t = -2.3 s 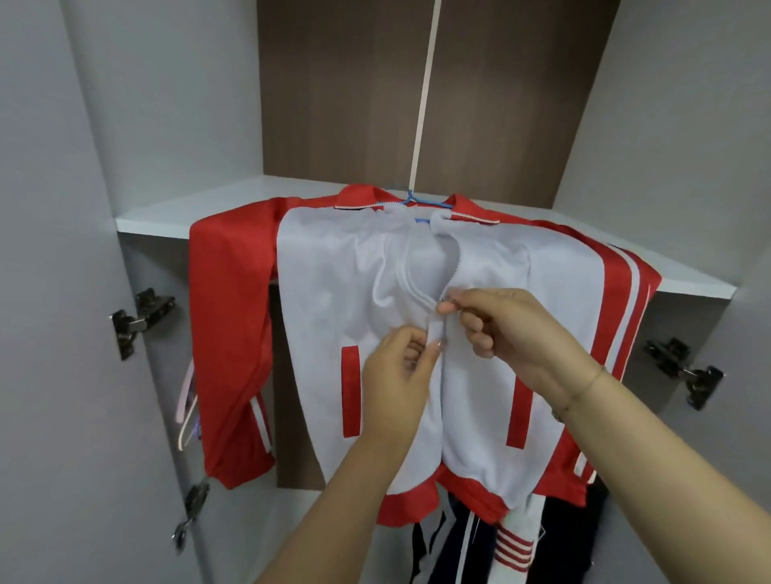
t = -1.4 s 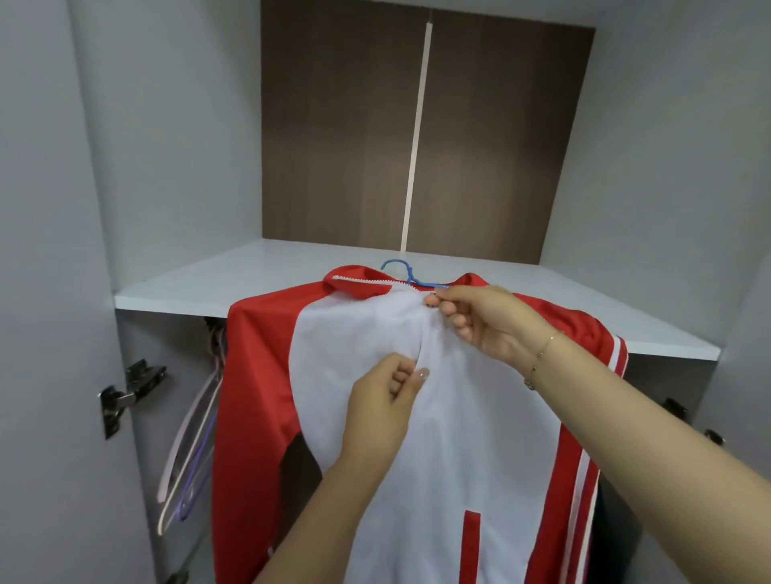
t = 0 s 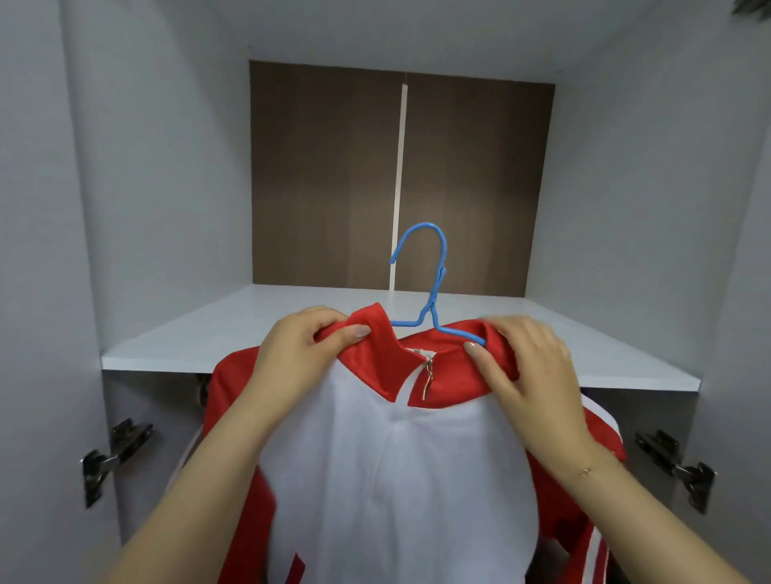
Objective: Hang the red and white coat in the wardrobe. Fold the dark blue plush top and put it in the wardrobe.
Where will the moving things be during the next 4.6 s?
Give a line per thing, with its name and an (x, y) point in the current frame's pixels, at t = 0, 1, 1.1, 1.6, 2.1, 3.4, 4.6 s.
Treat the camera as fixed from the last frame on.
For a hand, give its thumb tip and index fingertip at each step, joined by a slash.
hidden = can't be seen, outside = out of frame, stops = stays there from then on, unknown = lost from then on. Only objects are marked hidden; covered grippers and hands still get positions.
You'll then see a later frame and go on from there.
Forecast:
red and white coat on blue hanger: (404, 488) (423, 581) (428, 550) (452, 521) (484, 525) outside hidden
left hand: (366, 325)/(358, 339) (390, 509)/(393, 497) (387, 509)/(390, 499) (416, 532)/(422, 524) (491, 521)/(489, 487) unknown
right hand: (471, 342)/(477, 325) (465, 529)/(472, 559) (457, 495)/(465, 526) (462, 528)/(463, 521) (522, 532)/(519, 548) unknown

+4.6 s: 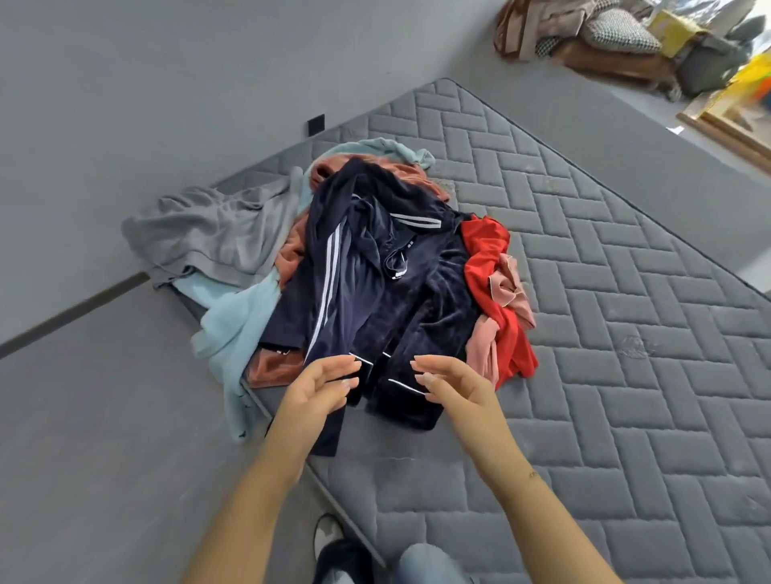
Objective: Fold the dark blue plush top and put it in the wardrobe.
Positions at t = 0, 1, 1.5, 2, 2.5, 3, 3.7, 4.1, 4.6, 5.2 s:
dark blue plush top: (422, 319) (422, 319) (444, 345) (507, 440) (412, 465) (401, 412) (385, 478) (417, 542) (380, 519) (377, 524)
left hand: (344, 385)/(357, 360) (417, 358)/(406, 350) (475, 402)/(469, 398) (578, 525)/(561, 499) (404, 582)/(391, 567) (421, 431)/(391, 408) (402, 525)/(381, 510) outside outside outside
right hand: (426, 378)/(414, 362) (434, 361)/(429, 338) (500, 405)/(491, 382) (517, 442)/(512, 397) (446, 463)/(456, 470) (458, 420)/(456, 414) (443, 458)/(432, 443) (426, 469)/(412, 447) (396, 462)/(378, 460) (427, 475)/(386, 459)

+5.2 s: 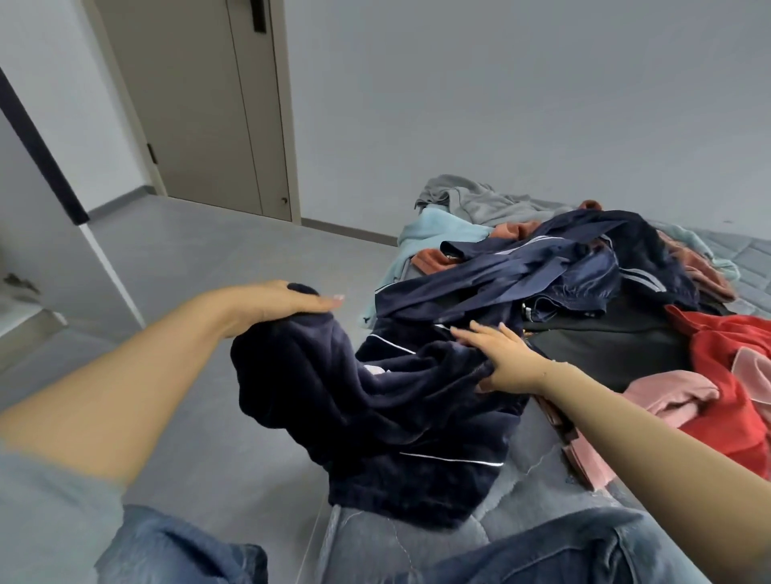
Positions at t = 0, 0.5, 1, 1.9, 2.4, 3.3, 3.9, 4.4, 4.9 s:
dark blue plush top: (385, 403) (458, 329) outside outside outside (579, 373) (571, 393) (593, 379) (587, 399)
left hand: (347, 302)/(325, 317) (414, 184)/(392, 175) outside outside outside (389, 368)/(394, 360) (439, 415)/(413, 431) (457, 352)/(449, 349) (400, 351)/(416, 360)
right hand: (475, 391)/(455, 329) (620, 229)/(612, 224) outside unknown

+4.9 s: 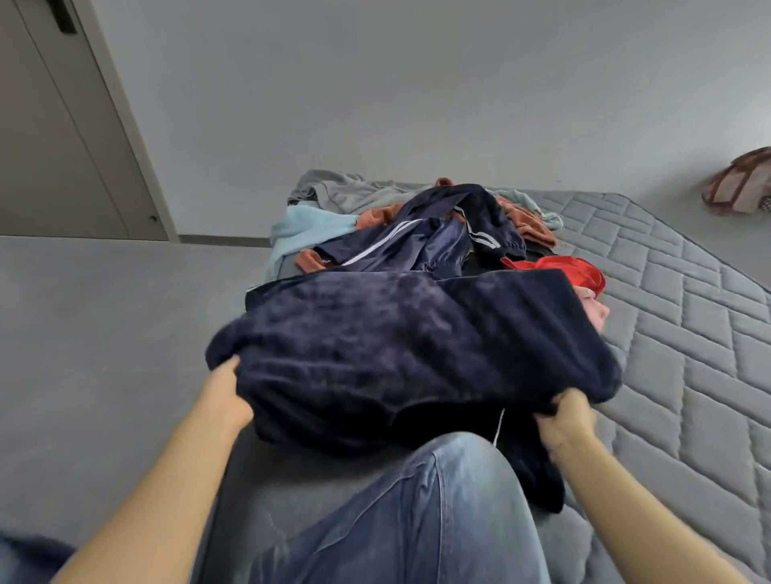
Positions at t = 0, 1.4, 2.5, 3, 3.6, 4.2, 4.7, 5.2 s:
dark blue plush top: (416, 349) (400, 370) (407, 349) (404, 343) (409, 347) (400, 343) (404, 341) (393, 378)
left hand: (246, 348)/(263, 352) (229, 409)/(219, 399) (297, 339)/(312, 339) (279, 361)/(286, 368) (282, 406)/(276, 400) (244, 383)/(258, 381) (232, 400)/(207, 386) (220, 420)/(215, 436)
right hand: (550, 400)/(556, 392) (553, 343)/(559, 351) (529, 362)/(512, 353) (517, 297)/(532, 277) (577, 355)/(614, 356) (536, 331)/(533, 344) (533, 326)/(542, 334) (535, 426)/(517, 433)

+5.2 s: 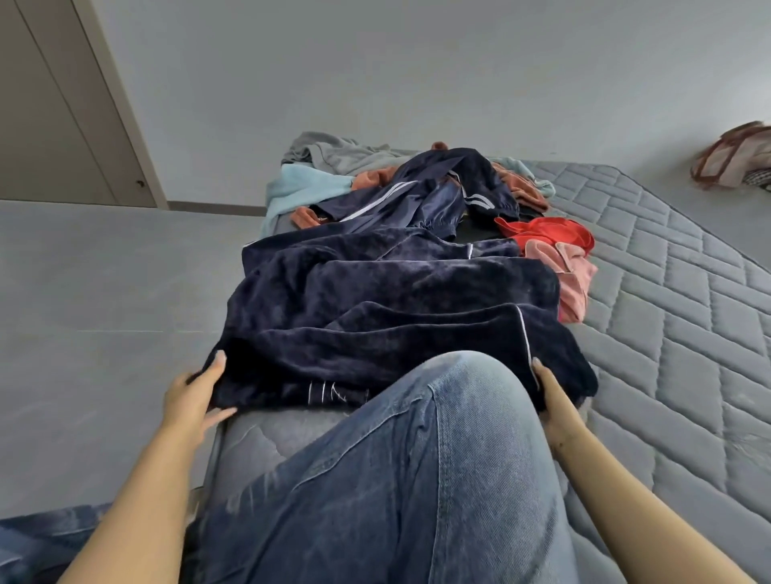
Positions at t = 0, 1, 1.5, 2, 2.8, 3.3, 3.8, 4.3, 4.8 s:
dark blue plush top: (392, 319) (388, 326) (388, 329) (394, 324) (400, 324) (401, 338) (406, 330) (396, 344) (401, 324)
left hand: (225, 355)/(219, 372) (302, 374)/(287, 368) (342, 339)/(329, 356) (339, 338)/(327, 326) (372, 291)/(376, 287) (397, 298)/(387, 284) (387, 300)/(400, 296) (385, 318)/(383, 302) (385, 239)/(378, 242)
right hand: (525, 361)/(508, 370) (560, 377)/(580, 377) (554, 381)/(580, 368) (543, 357)/(545, 332) (517, 288)/(509, 280) (486, 302)/(478, 290) (491, 296)/(485, 290) (495, 312)/(497, 295) (509, 260)/(512, 263)

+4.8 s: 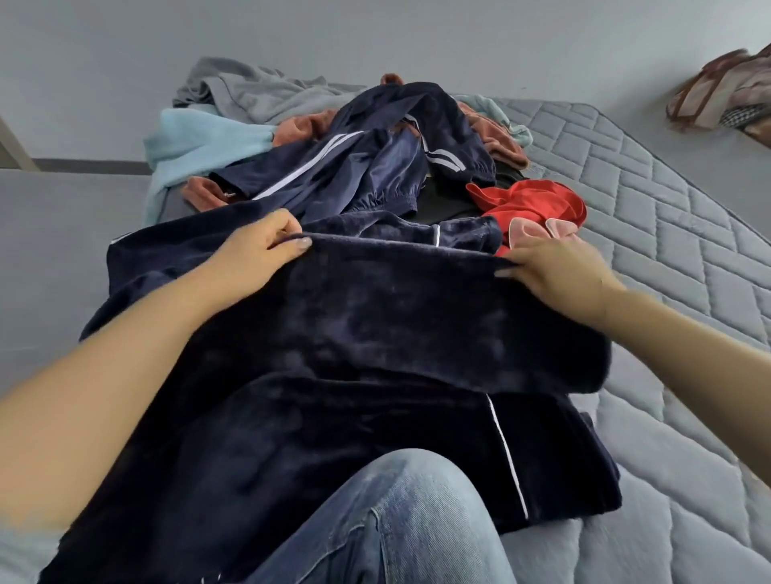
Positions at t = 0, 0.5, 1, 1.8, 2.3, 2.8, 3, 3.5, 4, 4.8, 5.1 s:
dark blue plush top: (343, 373) (345, 362) (350, 357) (352, 355) (344, 363) (338, 404) (339, 408) (304, 391) (283, 403) (306, 423) (273, 429)
left hand: (309, 243)/(299, 249) (315, 289)/(292, 273) (284, 242)/(305, 235) (302, 204)/(296, 206) (308, 253)/(295, 242) (319, 418)/(345, 396) (306, 358)/(325, 346) (213, 293)/(194, 280) (84, 415)/(96, 387) (128, 432)/(150, 398) (99, 466)/(144, 429)
right hand: (497, 269)/(499, 269) (485, 268)/(494, 247) (509, 183)/(495, 186) (491, 173)/(502, 173) (521, 235)/(538, 215) (560, 406)/(526, 387) (506, 348)/(482, 341) (356, 247)/(352, 250) (277, 282)/(247, 275) (203, 335)/(235, 345) (351, 268)/(347, 260)

